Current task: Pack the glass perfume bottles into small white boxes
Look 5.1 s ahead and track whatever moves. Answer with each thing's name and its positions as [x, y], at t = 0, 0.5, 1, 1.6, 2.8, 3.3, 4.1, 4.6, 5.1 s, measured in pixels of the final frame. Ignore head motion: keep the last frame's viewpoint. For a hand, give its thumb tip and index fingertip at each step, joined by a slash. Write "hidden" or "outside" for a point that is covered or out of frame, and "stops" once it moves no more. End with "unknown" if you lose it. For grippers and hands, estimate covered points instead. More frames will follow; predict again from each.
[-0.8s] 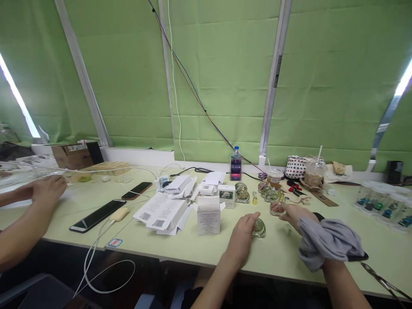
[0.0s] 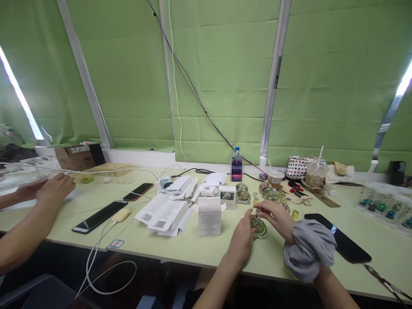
green-tinted glass perfume bottle: [258, 227] [259, 228] [259, 229] [255, 228] [244, 224] [239, 228] [239, 228] hidden hidden
small white perfume box: [209, 218] [209, 218] [209, 218] [209, 218] [240, 230] stops
left hand: [253, 231]/[253, 210] [253, 231]/[253, 211] [253, 233]/[254, 211] [233, 234]/[233, 225] [235, 239]/[231, 213] [233, 238]/[230, 213] [233, 238]/[230, 213] [235, 234]/[227, 211] [233, 232]/[224, 213]
right hand: [259, 211]/[253, 209] [259, 214]/[254, 214] [260, 217]/[253, 218] [259, 228]/[247, 216] [252, 225]/[245, 216] [253, 234]/[236, 220] [251, 235]/[243, 232] [242, 228]/[237, 229] [247, 222]/[241, 218]

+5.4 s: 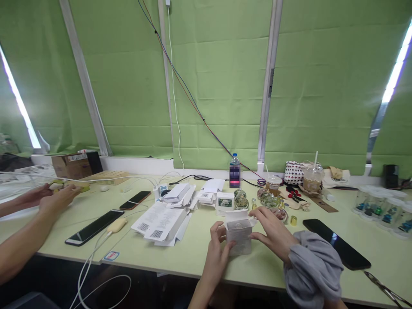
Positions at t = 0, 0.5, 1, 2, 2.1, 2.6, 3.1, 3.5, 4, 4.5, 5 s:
left hand: [231, 240]/[223, 223] [231, 241]/[232, 228] [232, 240]/[230, 225] [231, 240]/[228, 226] [231, 241]/[230, 224] [231, 241]/[234, 224] [229, 241]/[235, 225] [231, 242]/[231, 222] [230, 240]/[225, 221] [231, 239]/[233, 223] [231, 240]/[232, 223]
right hand: [252, 231]/[248, 217] [253, 232]/[244, 221] [248, 220]/[245, 222] [249, 219]/[249, 219] [248, 219]/[249, 219] [247, 219]/[249, 221] [249, 217]/[250, 214] [248, 221]/[247, 208] [249, 222]/[244, 213] [248, 226]/[239, 223] [244, 223]/[236, 224]

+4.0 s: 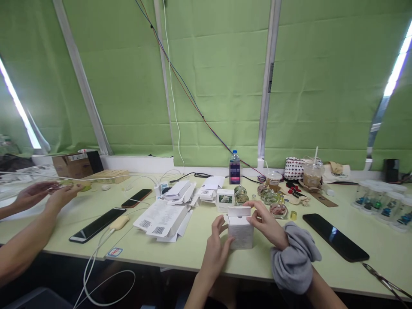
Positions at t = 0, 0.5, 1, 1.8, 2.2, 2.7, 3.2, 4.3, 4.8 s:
left hand: [231, 235]/[225, 217] [232, 234]/[233, 218] [232, 235]/[232, 219] [232, 222]/[235, 220] [233, 220]/[237, 222] [232, 219]/[236, 224] [227, 220]/[230, 230] [232, 232]/[236, 217] [231, 232]/[235, 219]
right hand: [249, 217]/[244, 208] [248, 221]/[239, 219] [244, 218]/[237, 219] stops

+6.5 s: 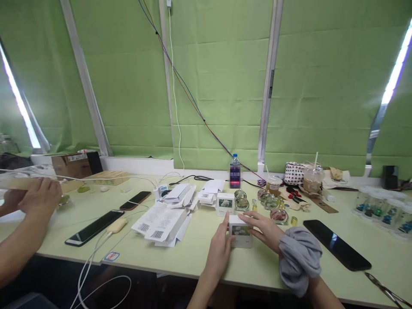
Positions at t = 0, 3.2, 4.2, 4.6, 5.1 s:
small white perfume box: [240, 232] [225, 207] stops
left hand: [231, 235]/[228, 212] [221, 250]/[221, 234] [171, 234]/[158, 221] [177, 236]/[160, 223] [172, 242]/[159, 223]
right hand: [251, 228]/[238, 216] [231, 225]/[234, 230] stops

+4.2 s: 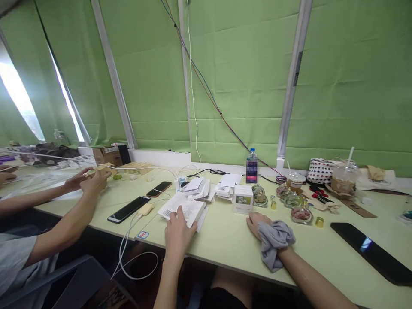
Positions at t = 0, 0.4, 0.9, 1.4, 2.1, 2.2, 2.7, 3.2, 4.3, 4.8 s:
flattened white printed carton: [189, 212] [191, 212] [191, 213] [205, 222] [250, 235] [254, 234] [232, 213] [239, 219] [237, 220] [242, 221]
plain white cardboard insert: hidden hidden hidden [214, 229] [262, 246] [265, 245] [254, 244] [252, 242] [252, 251] [255, 255]
left hand: [192, 220]/[180, 207] [197, 221]/[182, 208] [193, 226]/[181, 209] [202, 237]/[196, 215] [250, 255]/[240, 226] [254, 253]/[242, 225] [236, 226]/[230, 214] [237, 230]/[240, 227] [240, 232]/[236, 225] [242, 235]/[242, 227]
right hand: [249, 218]/[250, 223] [250, 217]/[249, 223] [249, 217]/[250, 223] [249, 217]/[250, 222] [266, 226]/[265, 223] [271, 231]/[268, 225] [262, 253]/[255, 241] [256, 273]/[250, 233] [250, 225]/[251, 228] [255, 231]/[247, 228]

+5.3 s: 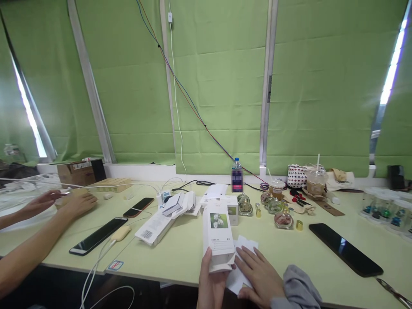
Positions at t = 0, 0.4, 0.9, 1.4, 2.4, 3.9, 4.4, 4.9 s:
flattened white printed carton: [219, 233] [225, 234] [224, 237] [223, 237] [250, 256] [249, 249] stops
plain white cardboard insert: [241, 266] [238, 265] [238, 247] [235, 243] [230, 240] [244, 251] [261, 274] [227, 239]
left hand: [211, 247]/[222, 243] [224, 253]/[228, 242] [219, 249]/[226, 242] [219, 249]/[224, 242] [234, 243]/[218, 226] [227, 265]/[233, 242] [236, 283]/[257, 259] [217, 258]/[218, 229]
right hand: [238, 295]/[231, 257] [240, 279]/[231, 268] [242, 273]/[234, 253] [241, 271]/[235, 246] [255, 254]/[251, 235] [268, 259]/[264, 246] [270, 262]/[256, 252] [265, 248]/[259, 233]

